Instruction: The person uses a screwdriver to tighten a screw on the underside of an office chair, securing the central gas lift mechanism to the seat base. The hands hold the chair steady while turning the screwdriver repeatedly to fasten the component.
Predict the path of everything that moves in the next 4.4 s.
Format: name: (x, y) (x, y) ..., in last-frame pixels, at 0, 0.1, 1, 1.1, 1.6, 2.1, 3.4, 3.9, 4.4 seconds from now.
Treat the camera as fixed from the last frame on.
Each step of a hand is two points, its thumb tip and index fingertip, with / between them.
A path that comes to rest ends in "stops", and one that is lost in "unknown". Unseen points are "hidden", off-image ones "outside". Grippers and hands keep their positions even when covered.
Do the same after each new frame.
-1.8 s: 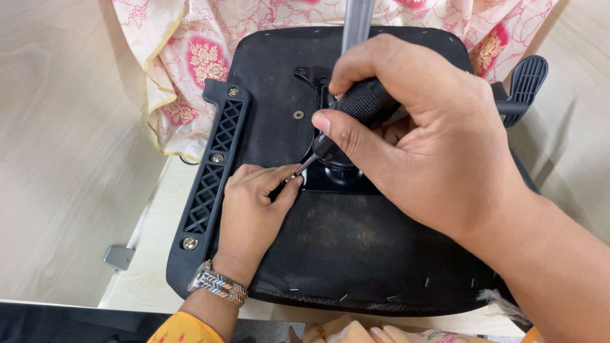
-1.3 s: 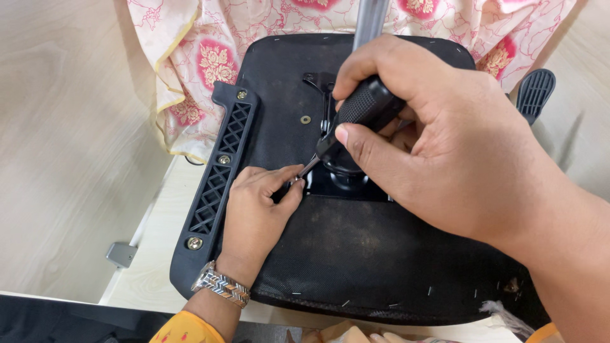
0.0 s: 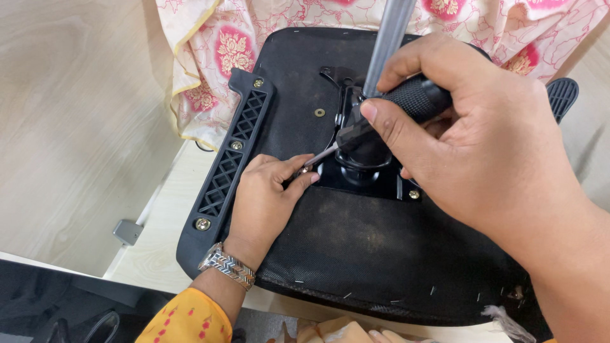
black-handled screwdriver: (386, 114) (388, 114) (379, 115) (379, 114) (369, 119) (373, 111) (354, 101) stops
left hand: (316, 177)/(309, 157) (315, 176)/(309, 155) (315, 179)/(311, 162) (314, 179)/(310, 163) (313, 174)/(309, 160) (312, 175)/(309, 162) (314, 177)/(313, 165) (315, 177)/(316, 163) (316, 180)/(319, 165)
right hand: (371, 110)/(390, 92) (374, 108)/(394, 84) (366, 108)/(377, 86) (366, 109)/(380, 91) (357, 138)/(361, 88) (362, 122)/(378, 91) (332, 123)/(344, 60) (342, 120)/(348, 38) (341, 118)/(342, 45)

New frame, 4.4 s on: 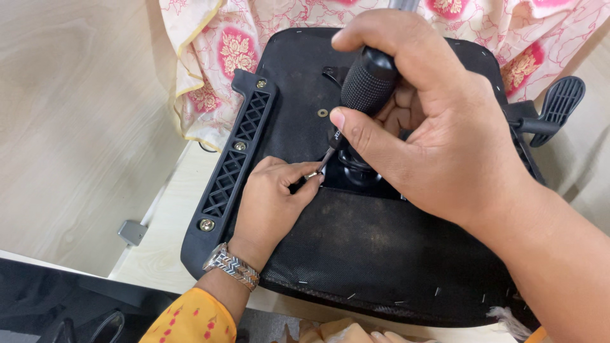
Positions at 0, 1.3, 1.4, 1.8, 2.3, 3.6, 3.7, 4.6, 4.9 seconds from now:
black-handled screwdriver: (360, 97) (359, 98) (361, 89) (368, 85) (358, 87) (376, 118) (376, 117) (382, 137) (391, 137)
right hand: (346, 118)/(347, 44) (366, 127)/(359, 33) (355, 118)/(364, 18) (352, 106)/(378, 18) (343, 111)/(363, 17) (348, 133)/(367, 60) (349, 135)/(365, 67) (355, 154)/(393, 106) (360, 145)/(402, 112)

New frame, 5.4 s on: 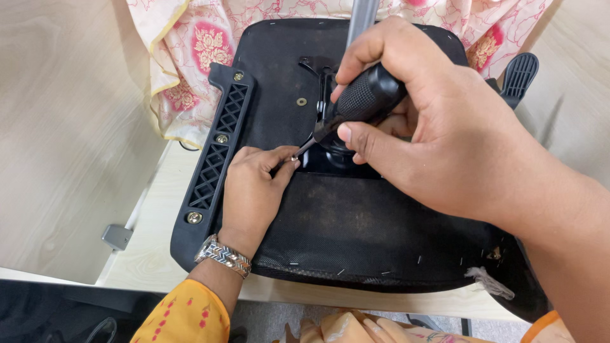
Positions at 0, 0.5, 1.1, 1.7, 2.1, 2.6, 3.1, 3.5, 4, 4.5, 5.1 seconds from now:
black-handled screwdriver: (354, 104) (360, 106) (361, 104) (344, 107) (344, 101) (346, 91) (335, 94) (348, 86) (344, 85) (344, 86) (339, 89)
right hand: (347, 132)/(354, 81) (343, 116)/(363, 85) (337, 119)/(363, 91) (314, 126)/(335, 88) (325, 123)/(326, 55) (344, 112)/(338, 45) (335, 118)/(317, 53) (347, 111)/(338, 46) (333, 107)/(343, 56) (326, 105)/(337, 60) (310, 114)/(317, 41)

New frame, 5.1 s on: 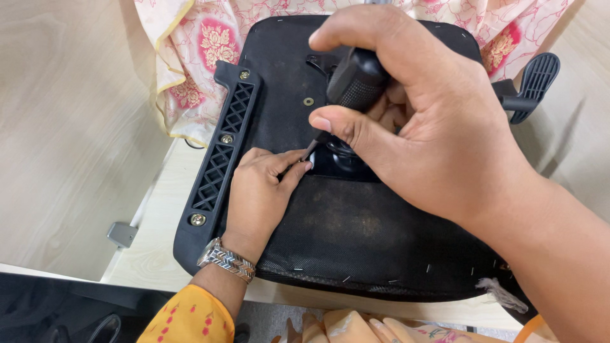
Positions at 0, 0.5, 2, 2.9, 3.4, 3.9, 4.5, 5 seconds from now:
black-handled screwdriver: (349, 94) (344, 97) (369, 107) (362, 103) (358, 105) (366, 97) (379, 117) (380, 120)
right hand: (317, 120)/(325, 43) (340, 128)/(321, 47) (347, 121)/(357, 75) (325, 126)/(360, 75) (337, 132)/(343, 74) (353, 131)/(358, 65) (350, 126)/(380, 94) (349, 141)/(370, 79)

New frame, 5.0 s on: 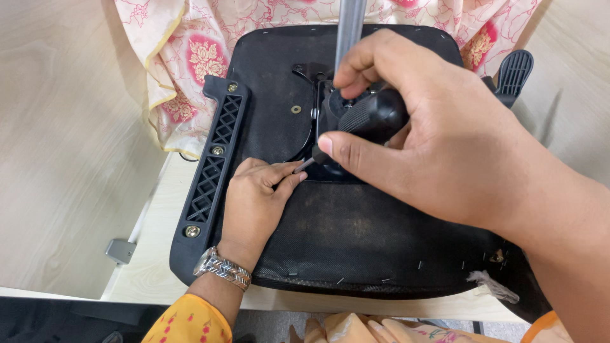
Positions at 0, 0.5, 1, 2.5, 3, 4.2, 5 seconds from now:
black-handled screwdriver: (358, 124) (363, 121) (363, 118) (360, 132) (366, 114) (364, 120) (348, 124)
right hand: (331, 146)/(347, 86) (341, 132)/(357, 109) (338, 119)/(353, 102) (343, 149)/(349, 112) (342, 108)/(352, 101) (358, 148)/(357, 72) (336, 154)/(329, 96)

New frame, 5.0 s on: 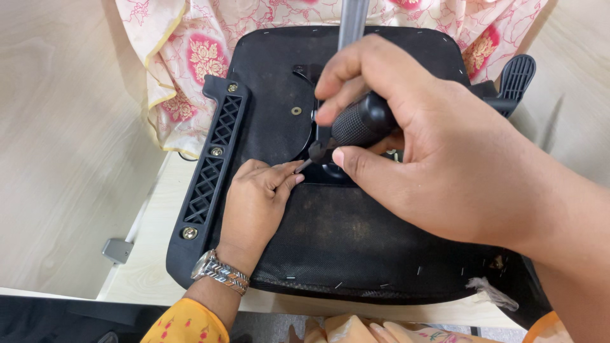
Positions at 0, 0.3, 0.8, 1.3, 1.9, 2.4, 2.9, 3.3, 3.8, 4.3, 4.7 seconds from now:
black-handled screwdriver: (350, 127) (357, 108) (349, 108) (354, 120) (349, 120) (362, 121) (348, 124) (345, 117) (342, 117) (347, 108) (340, 109)
right hand: (337, 157)/(330, 98) (329, 129)/(363, 80) (337, 140)/(340, 75) (329, 135)/(357, 110) (338, 144)/(340, 109) (335, 132)/(362, 102) (334, 153)/(343, 109) (326, 142)/(343, 92) (322, 137)/(343, 104) (318, 124)/(334, 98) (320, 139)/(341, 92)

